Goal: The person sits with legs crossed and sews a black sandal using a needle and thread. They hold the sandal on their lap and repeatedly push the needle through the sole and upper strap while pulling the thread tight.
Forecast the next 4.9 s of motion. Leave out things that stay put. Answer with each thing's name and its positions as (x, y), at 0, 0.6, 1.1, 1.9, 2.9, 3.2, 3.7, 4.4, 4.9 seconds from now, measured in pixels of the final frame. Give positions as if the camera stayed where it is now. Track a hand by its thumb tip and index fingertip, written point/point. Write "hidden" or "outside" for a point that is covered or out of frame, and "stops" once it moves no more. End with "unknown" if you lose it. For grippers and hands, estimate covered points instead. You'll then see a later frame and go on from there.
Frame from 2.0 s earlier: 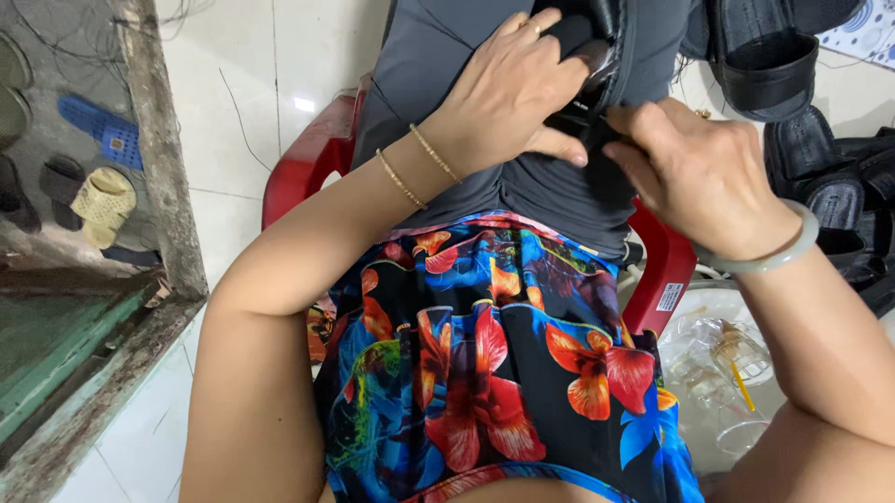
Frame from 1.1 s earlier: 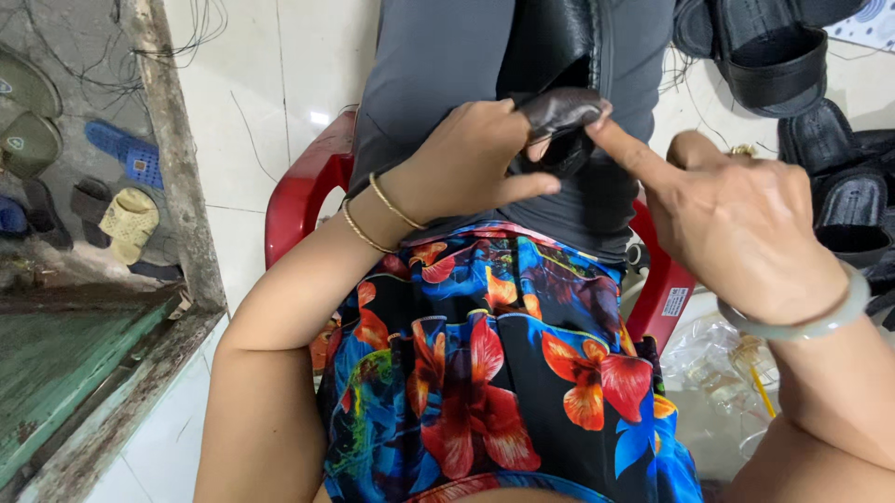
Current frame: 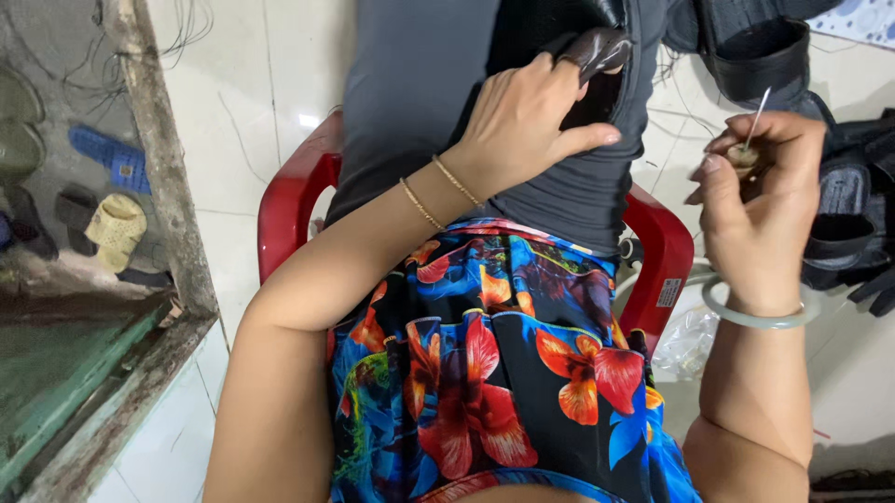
black leather sandal: (576, 35) (588, 26) (592, 23) (580, 31) (579, 37) (591, 38) (597, 43) (582, 48) (583, 52)
wooden-handled sewing awl: (744, 154) (671, 168) (674, 159) (638, 178) (646, 173) (671, 174) (673, 166) (645, 204) (665, 171)
black sewing thread: (668, 123) hidden hidden (608, 117) (621, 116) (693, 137) (700, 135) (681, 153) (685, 136)
left hand: (616, 137)/(570, 100) (626, 151)/(632, 100) (635, 146)/(655, 90) (610, 158)/(572, 128) (623, 155)/(592, 116) (635, 160)/(672, 88) (637, 163)/(644, 122) (626, 163)/(610, 124) (626, 164)/(616, 118)
right hand: (713, 154)/(742, 131) (661, 173)/(679, 127) (662, 163)/(681, 120) (634, 178)/(647, 137) (640, 174)/(656, 134) (662, 180)/(682, 139) (668, 172)/(688, 138) (650, 210)/(639, 172) (656, 178)/(667, 140)

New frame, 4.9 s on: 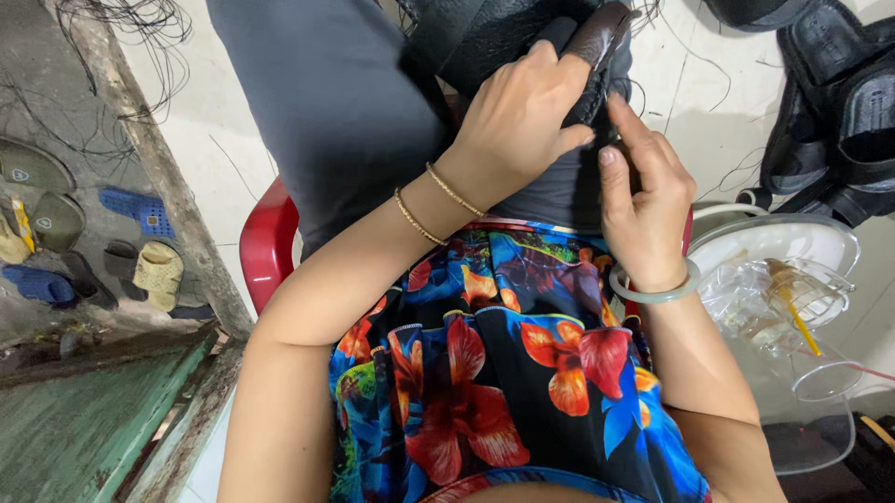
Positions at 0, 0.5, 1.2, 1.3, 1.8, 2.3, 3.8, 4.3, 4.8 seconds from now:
black leather sandal: (510, 31) (508, 29) (494, 33) (493, 36) (487, 42) (485, 37) (440, 90) stops
wooden-handled sewing awl: (617, 140) (614, 129) (601, 142) (612, 135) (622, 131) (603, 130) (561, 134) (544, 142) (575, 153)
black sewing thread: (639, 95) (641, 86) (559, 99) (563, 96) (563, 96) (557, 103) (474, 71) (377, 98) (409, 144)
left hand: (586, 135)/(560, 92) (585, 127)/(556, 89) (562, 138)/(520, 105) (563, 140)/(524, 103) (561, 142)/(530, 99) (557, 147)/(521, 102) (480, 125)/(432, 136) (167, 64)/(163, 85) (268, 135)/(243, 172)
right hand: (608, 149)/(613, 107) (610, 132)/(615, 94) (595, 156)/(589, 117) (607, 144)/(596, 104) (621, 135)/(599, 99) (598, 135)/(589, 99) (516, 114)/(543, 147) (501, 141)/(510, 147) (576, 168)/(556, 132)

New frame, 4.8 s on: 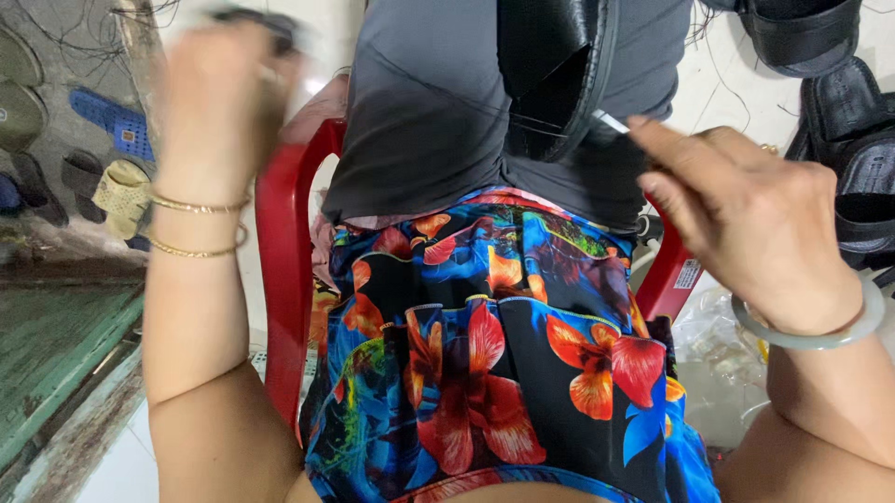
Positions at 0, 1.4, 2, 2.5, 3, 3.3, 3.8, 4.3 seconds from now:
wooden-handled sewing awl: (657, 151) (623, 147) (625, 153) (741, 221) (677, 171) (653, 136) (646, 178) (668, 140)
black sewing thread: (468, 105) (394, 66) (391, 66) (619, 144) (542, 80) (544, 77) (528, 69) (599, 126)
left hand: (319, 59)/(283, 93) (545, 114)/(542, 121) (558, 154)/(547, 132) (573, 140)/(575, 109) (504, 52)/(447, 86) (526, 139)/(475, 152) (582, 182)/(540, 183) (556, 126)/(502, 124)
right hand: (653, 167)/(644, 124) (608, 162)/(623, 139) (609, 159)/(602, 106) (709, 216)/(672, 165) (674, 160)/(658, 170) (617, 116)/(623, 125) (628, 177)/(614, 125) (615, 119)/(625, 126)

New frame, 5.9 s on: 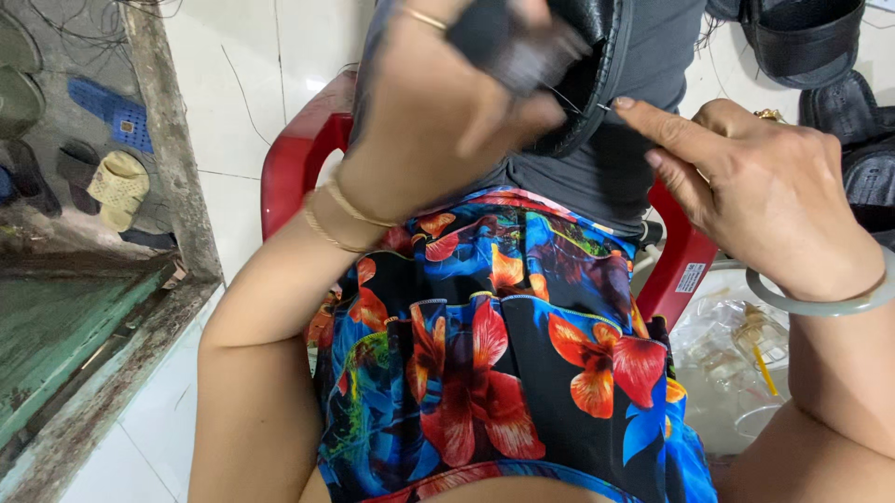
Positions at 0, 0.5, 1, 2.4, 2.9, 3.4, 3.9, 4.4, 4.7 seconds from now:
wooden-handled sewing awl: (671, 140) (677, 136) (621, 124) (691, 165) (701, 163) (645, 138) (670, 133) (647, 141) (640, 135)
black sewing thread: (562, 98) (566, 108) (568, 95) (609, 123) (623, 125) (605, 115) (568, 107) (559, 95) (568, 105)
left hand: (562, 125)/(531, 27) (573, 154)/(529, 82) (576, 152)/(568, 39) (541, 87)/(549, 80) (565, 105)/(547, 94) (565, 103)/(550, 94) (568, 111)/(556, 119) (533, 81)/(509, 87) (543, 81)/(518, 84)
right hand: (663, 149)/(632, 101) (657, 142)/(622, 103) (611, 135)/(616, 106) (683, 175)/(653, 122) (655, 162)/(668, 112) (611, 124)/(618, 129) (642, 121)/(649, 131) (599, 148)/(623, 123) (599, 117)/(606, 125)

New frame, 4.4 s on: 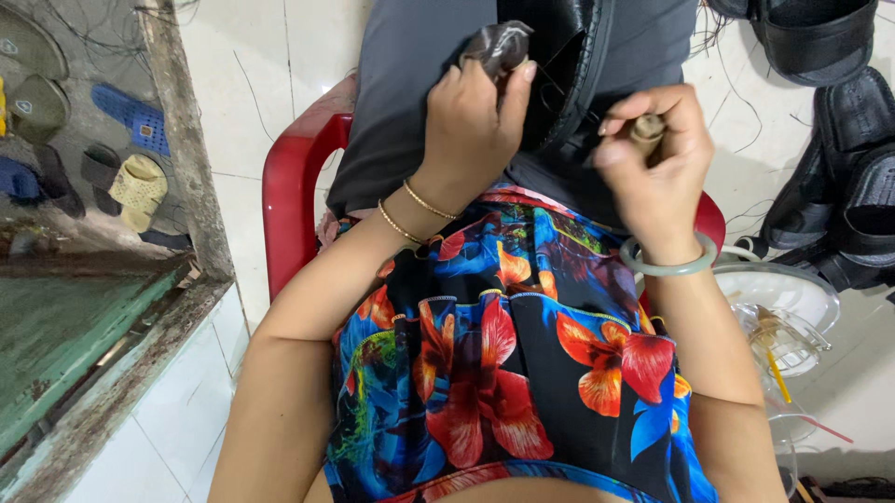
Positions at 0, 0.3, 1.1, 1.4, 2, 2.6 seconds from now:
wooden-handled sewing awl: (646, 130) (639, 125) (660, 120) (655, 148) (650, 146) (670, 165)
black sewing thread: (559, 87) (568, 97) (574, 119) (580, 124) (584, 122) (569, 83)
left hand: (533, 74)/(511, 81) (544, 74)/(520, 78) (553, 77)/(528, 85) (555, 78)/(527, 89) (557, 80)/(531, 92) (534, 125)/(482, 131)
right hand: (598, 137)/(622, 113) (598, 108)/(606, 116) (624, 98)/(635, 115) (610, 132)/(622, 151) (632, 117)/(635, 149) (647, 160)/(612, 136)

